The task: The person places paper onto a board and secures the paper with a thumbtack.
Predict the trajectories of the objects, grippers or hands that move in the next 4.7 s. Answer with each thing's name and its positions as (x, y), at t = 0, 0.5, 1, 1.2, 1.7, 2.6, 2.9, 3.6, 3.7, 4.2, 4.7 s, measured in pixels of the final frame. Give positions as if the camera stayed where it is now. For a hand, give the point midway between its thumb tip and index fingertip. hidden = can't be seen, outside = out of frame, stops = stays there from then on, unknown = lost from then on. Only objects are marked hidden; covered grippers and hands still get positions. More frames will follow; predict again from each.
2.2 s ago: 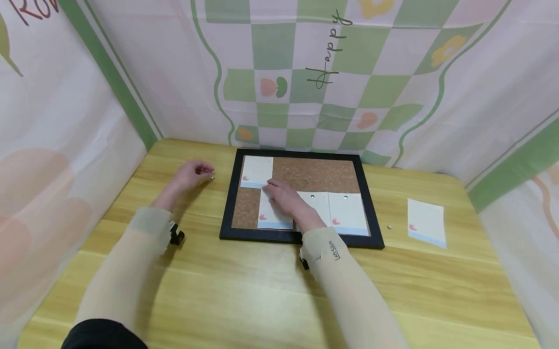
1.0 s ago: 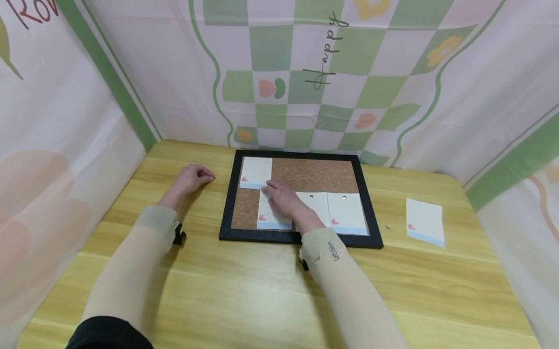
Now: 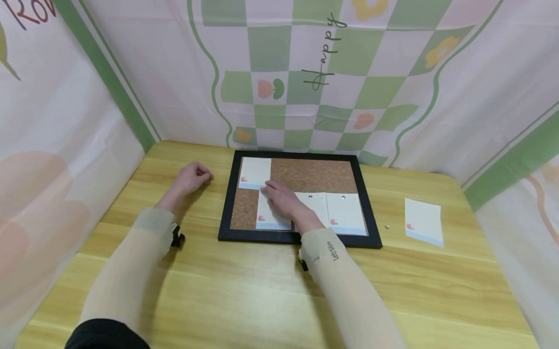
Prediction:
small metal thumbtack: (211, 177) (214, 179) (217, 182) (217, 181) (216, 180) (223, 171) (230, 168) (247, 166) (249, 165) (254, 162) (257, 161)
left hand: (222, 174) (227, 177) (228, 180) (229, 179) (228, 178) (233, 170) (242, 166) (260, 165) (260, 164) (265, 162) (268, 160)

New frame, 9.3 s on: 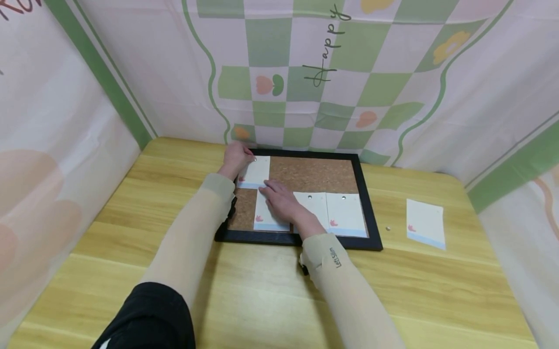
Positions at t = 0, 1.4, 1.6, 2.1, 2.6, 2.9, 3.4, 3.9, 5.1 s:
left hand: (265, 158) (260, 181) (259, 187) stops
right hand: (275, 193) (275, 189) (275, 188) (281, 198) (315, 188) (351, 186) (410, 195) (450, 208) (453, 213)

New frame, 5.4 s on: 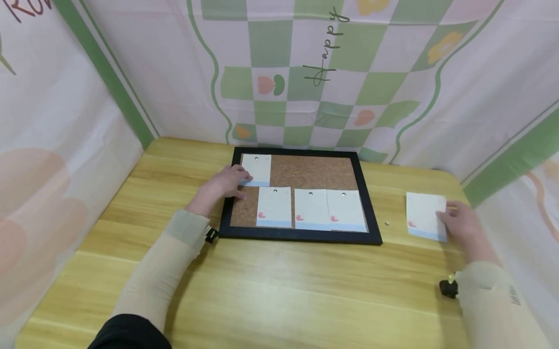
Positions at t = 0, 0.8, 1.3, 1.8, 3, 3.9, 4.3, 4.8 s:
white note paper with blue border and heart: (426, 216) (414, 203) (394, 193) (364, 184) (317, 174) (314, 172) stops
right hand: (455, 206) (440, 192) (416, 184) (385, 176) (343, 166) (340, 164) (335, 165) (330, 170)

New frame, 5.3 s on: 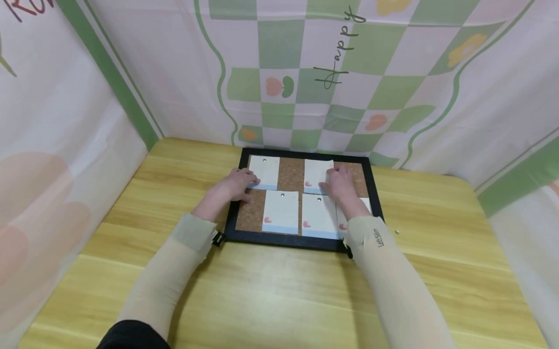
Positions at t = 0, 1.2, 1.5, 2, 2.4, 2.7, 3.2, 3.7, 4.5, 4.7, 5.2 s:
left hand: (268, 191) (320, 185) stops
right hand: (336, 177) (338, 182) (338, 183) (346, 186) (367, 190) (384, 196) (409, 222) (409, 229) (409, 231) (409, 230) (411, 226)

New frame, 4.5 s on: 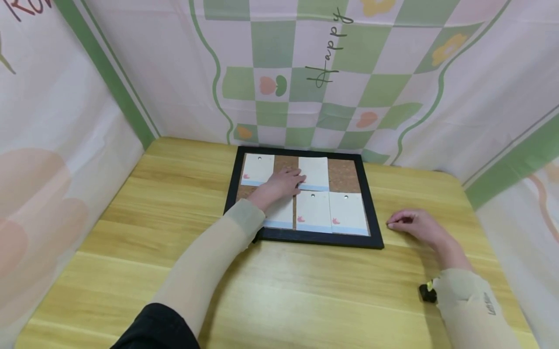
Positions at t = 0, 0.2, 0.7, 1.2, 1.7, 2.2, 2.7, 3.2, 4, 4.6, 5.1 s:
small metal thumbtack: (388, 225) (388, 225) (390, 220) (390, 220) (391, 220) (390, 216) (390, 214) (389, 212) (377, 189) (343, 176) (322, 171)
right hand: (400, 225) (400, 224) (402, 220) (402, 220) (401, 220) (401, 215) (401, 215) (402, 213) (388, 188) (356, 176) (334, 168)

